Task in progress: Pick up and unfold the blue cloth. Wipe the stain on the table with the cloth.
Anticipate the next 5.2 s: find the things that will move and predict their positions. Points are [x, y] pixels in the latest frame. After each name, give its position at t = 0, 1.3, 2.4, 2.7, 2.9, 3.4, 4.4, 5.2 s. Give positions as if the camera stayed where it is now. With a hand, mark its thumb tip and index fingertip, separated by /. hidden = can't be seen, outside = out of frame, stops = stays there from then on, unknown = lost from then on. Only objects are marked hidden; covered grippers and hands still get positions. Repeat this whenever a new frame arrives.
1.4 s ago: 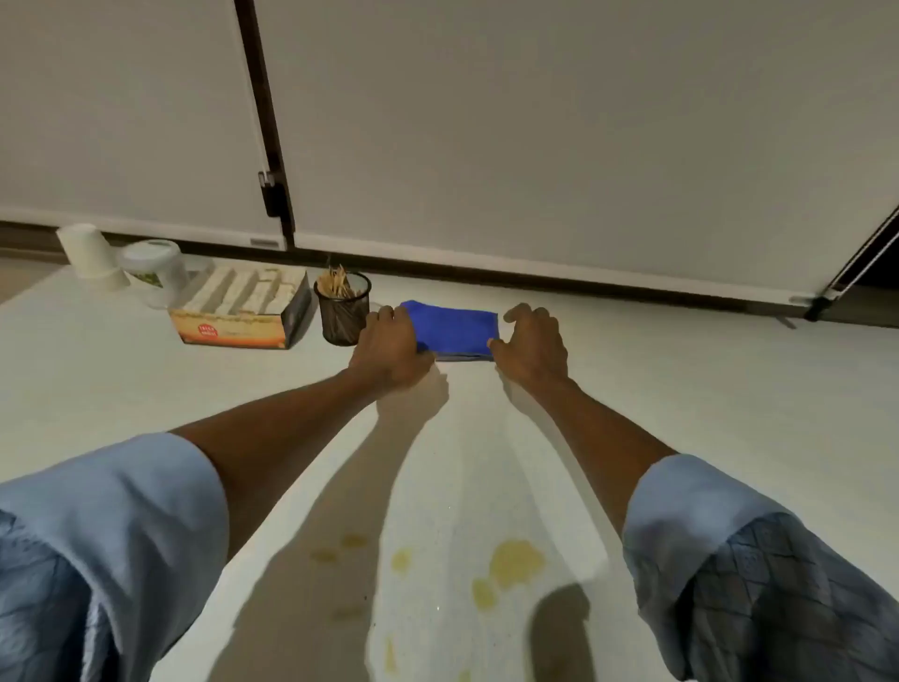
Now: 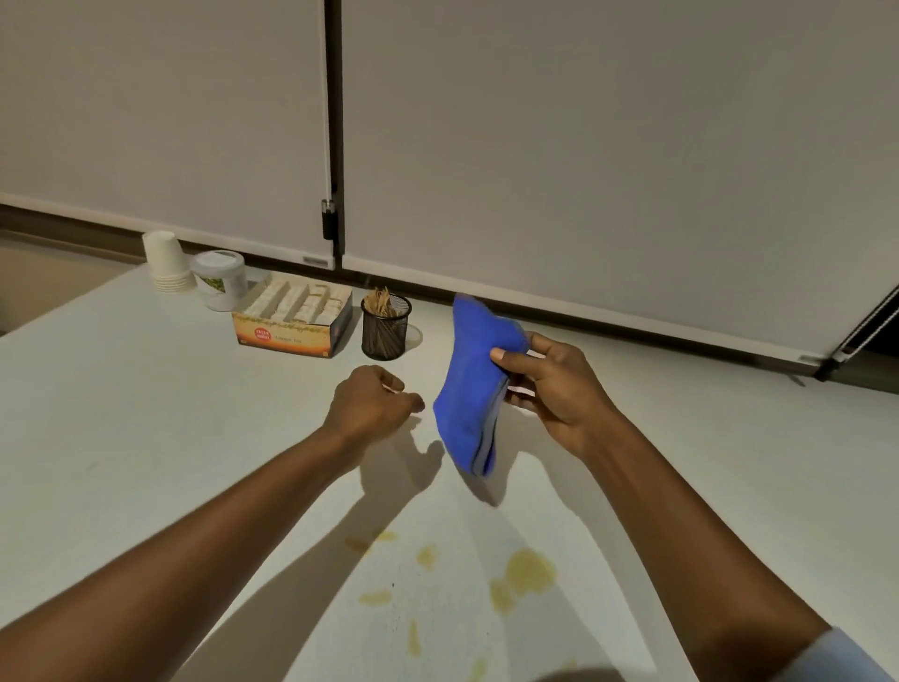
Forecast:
blue cloth: [476, 384] [427, 641] outside outside outside [577, 665] [483, 608] [382, 601]
left hand: [422, 401]/[404, 400] [388, 619]/[405, 561] outside outside outside outside outside/[235, 643] outside/[225, 607]
right hand: [493, 357]/[493, 340] [498, 672]/[505, 632] outside outside outside/[560, 664] outside/[559, 646] [479, 657]/[467, 576] [394, 649]/[362, 574]

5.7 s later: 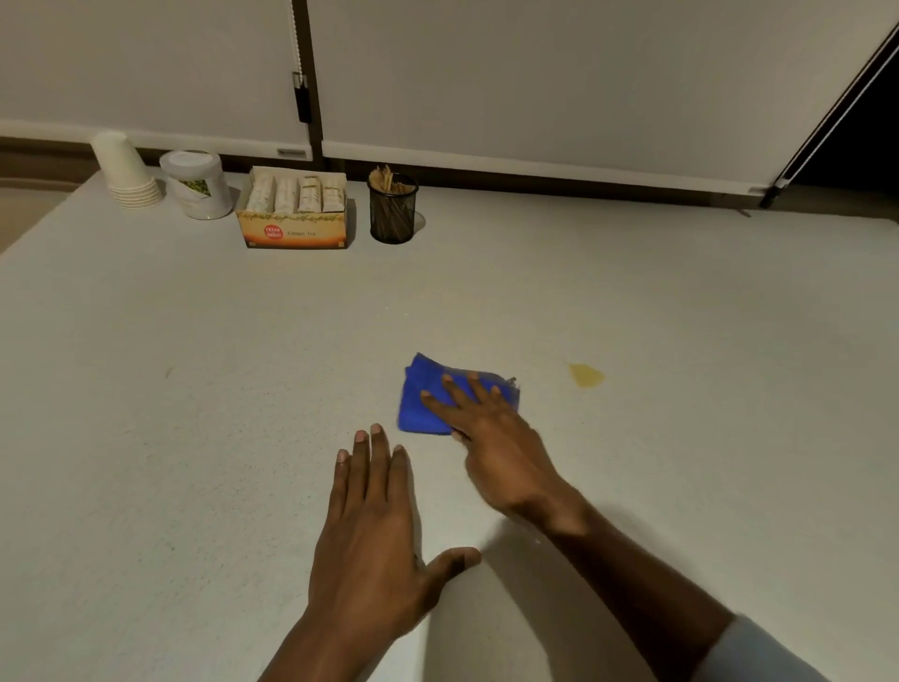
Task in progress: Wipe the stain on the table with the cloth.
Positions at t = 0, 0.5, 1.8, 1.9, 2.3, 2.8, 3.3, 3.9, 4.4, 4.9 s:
blue cloth: [454, 398] [503, 400] [599, 346] [558, 364] [582, 338] [536, 336] [494, 345] [436, 327] [456, 363] [520, 379]
left hand: [488, 536]/[392, 426] [513, 520]/[414, 415] [550, 523]/[457, 417] [550, 519]/[455, 413] [495, 496]/[392, 407] [463, 492]/[364, 405] [435, 483]/[345, 398] [399, 472]/[312, 395] [397, 474]/[313, 397] [422, 492]/[336, 409]
right hand: [474, 433]/[434, 383] [520, 432]/[486, 384] [596, 374]/[582, 335] [565, 399]/[542, 347] [578, 363]/[564, 330] [536, 359]/[520, 328] [500, 369]/[479, 337] [435, 347]/[419, 318] [463, 390]/[438, 358] [524, 409]/[505, 371]

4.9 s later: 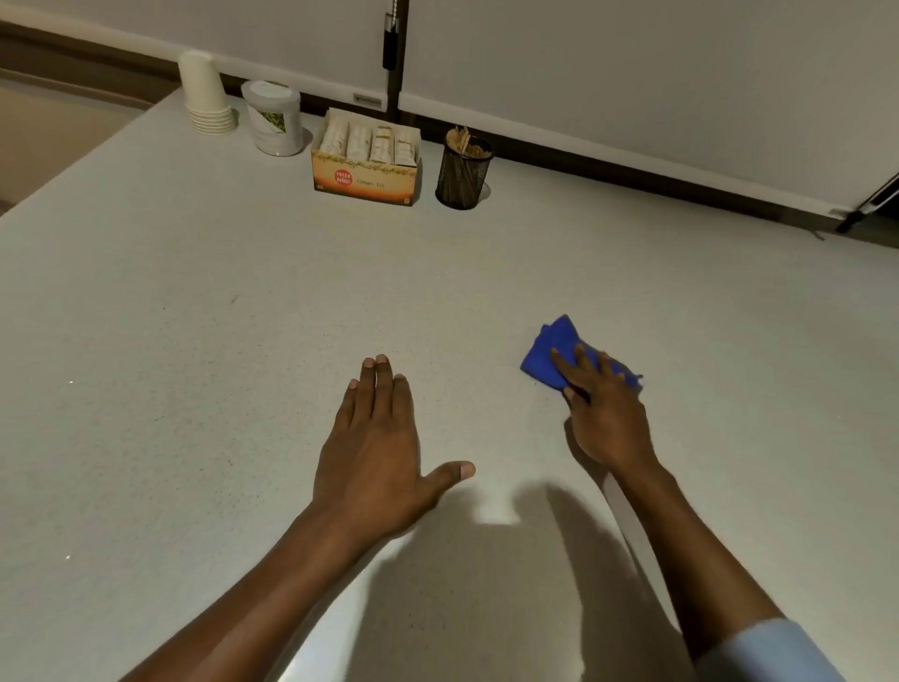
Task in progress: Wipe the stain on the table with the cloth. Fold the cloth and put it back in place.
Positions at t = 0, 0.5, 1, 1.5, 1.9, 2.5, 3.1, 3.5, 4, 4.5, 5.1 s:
blue cloth: [575, 363] [599, 394] [637, 413] [634, 410] [654, 424] [685, 371] [602, 359] [549, 376] [501, 402] [505, 422] [479, 424]
left hand: [475, 454]/[396, 360] [478, 458]/[398, 365] [517, 490]/[444, 382] [555, 504]/[471, 381] [598, 529]/[521, 403] [604, 528]/[525, 399] [525, 480]/[433, 374] [477, 472]/[395, 370] [464, 475]/[386, 368] [455, 480]/[380, 372] [453, 477]/[402, 362]
right hand: [574, 393]/[560, 352] [595, 426]/[584, 381] [637, 451]/[624, 400] [635, 444]/[620, 397] [659, 458]/[642, 413] [683, 399]/[671, 363] [599, 386]/[584, 348] [557, 409]/[534, 366] [522, 442]/[486, 391] [519, 459]/[488, 412] [503, 456]/[466, 412]

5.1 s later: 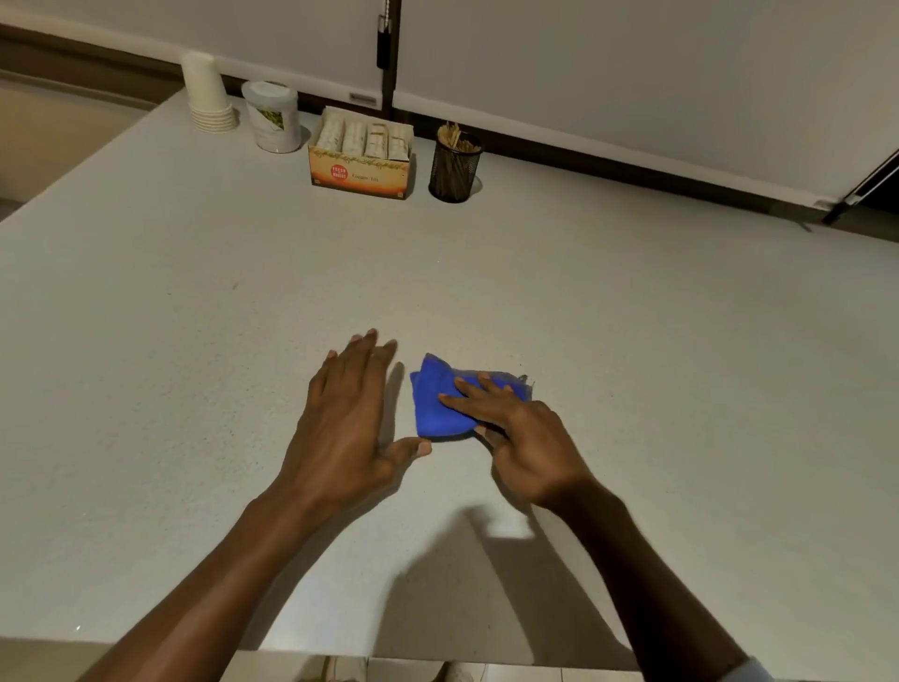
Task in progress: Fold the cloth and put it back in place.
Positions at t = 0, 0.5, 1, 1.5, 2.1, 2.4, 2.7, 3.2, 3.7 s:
blue cloth: [465, 399] [518, 387] [591, 350] [579, 315] [545, 201] [538, 195] [530, 203] [528, 203] [546, 193]
left hand: [438, 445]/[392, 341] [479, 369]/[484, 353] [546, 346]/[537, 321] [539, 318]/[529, 297] [514, 195]/[509, 183] [512, 192]/[500, 183] [502, 197]/[499, 180] [513, 202]/[495, 203] [510, 207]/[509, 177]
right hand: [487, 430]/[452, 388] [552, 417]/[551, 387] [643, 345]/[650, 324] [624, 309]/[636, 280] [575, 197]/[589, 194] [564, 194]/[568, 185] [551, 216]/[556, 200] [553, 221]/[551, 206] [587, 211]/[595, 183]

